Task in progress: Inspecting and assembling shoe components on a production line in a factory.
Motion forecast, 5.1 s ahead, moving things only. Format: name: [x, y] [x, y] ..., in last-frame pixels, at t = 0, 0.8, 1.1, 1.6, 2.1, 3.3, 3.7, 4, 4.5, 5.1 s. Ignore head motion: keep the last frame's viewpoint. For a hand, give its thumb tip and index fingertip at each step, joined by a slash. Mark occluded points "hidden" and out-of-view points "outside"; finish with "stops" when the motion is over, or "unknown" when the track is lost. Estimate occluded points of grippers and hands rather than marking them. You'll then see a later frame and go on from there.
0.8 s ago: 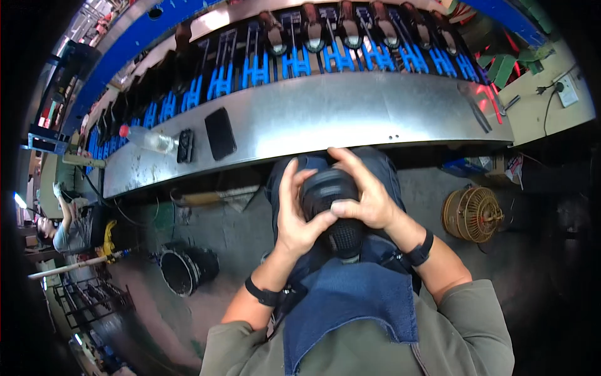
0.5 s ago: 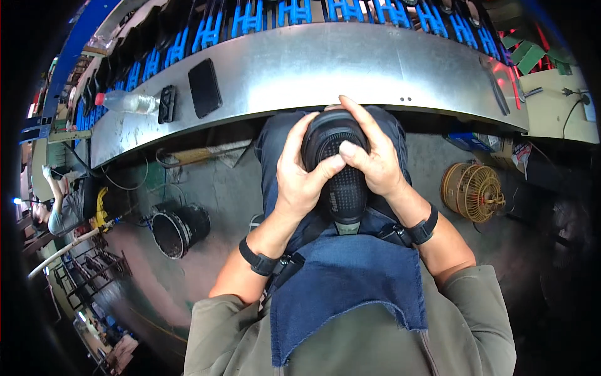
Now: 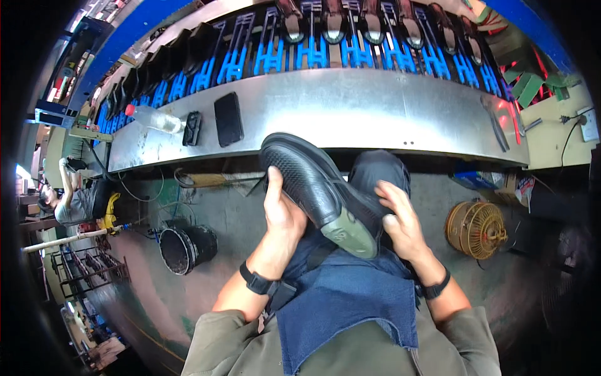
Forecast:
black shoe with sole on green last: [317, 193] [231, 61] [178, 54] stops
black shoe upper on green last: [292, 21] [322, 34] [332, 39] [448, 116] [451, 284] [323, 323] [328, 349] [327, 350] [350, 335] [442, 309]
black rubber sole: hidden hidden hidden hidden [329, 193] [296, 259] [307, 277] [312, 266] [327, 271] [371, 230]
left hand: [282, 167]/[304, 158] [229, 50]/[222, 44] [269, 68]/[265, 53] unknown
right hand: [387, 217]/[381, 183] [294, 33]/[299, 29] [379, 69]/[369, 71] [430, 165]/[448, 148] [446, 173]/[440, 155] [367, 277]/[330, 248] [373, 280]/[336, 250] [374, 280]/[337, 249] [380, 274]/[338, 246] [414, 223]/[362, 210]

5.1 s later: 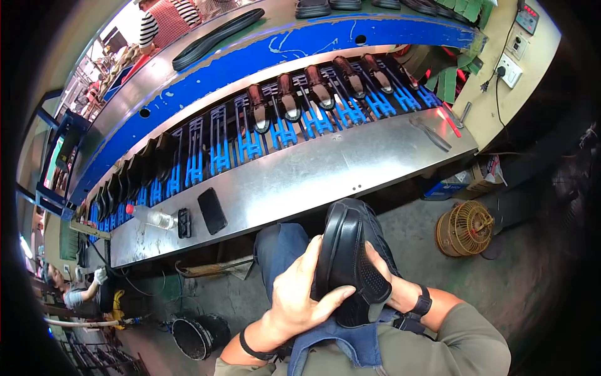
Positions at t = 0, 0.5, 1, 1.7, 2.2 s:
black shoe upper on green last: [362, 266] [358, 259] [260, 281] [286, 297] [297, 300]
black rubber sole: [330, 252] [336, 248] [267, 247] [292, 256] [298, 264]
left hand: [350, 290]/[317, 236] [335, 278]/[316, 230] [221, 260]/[253, 236] [268, 287]/[254, 233] [268, 264]/[257, 234]
right hand: [366, 239]/[327, 245] [361, 230]/[324, 240] [303, 273]/[306, 255] [296, 274]/[273, 243] [295, 290]/[281, 250]

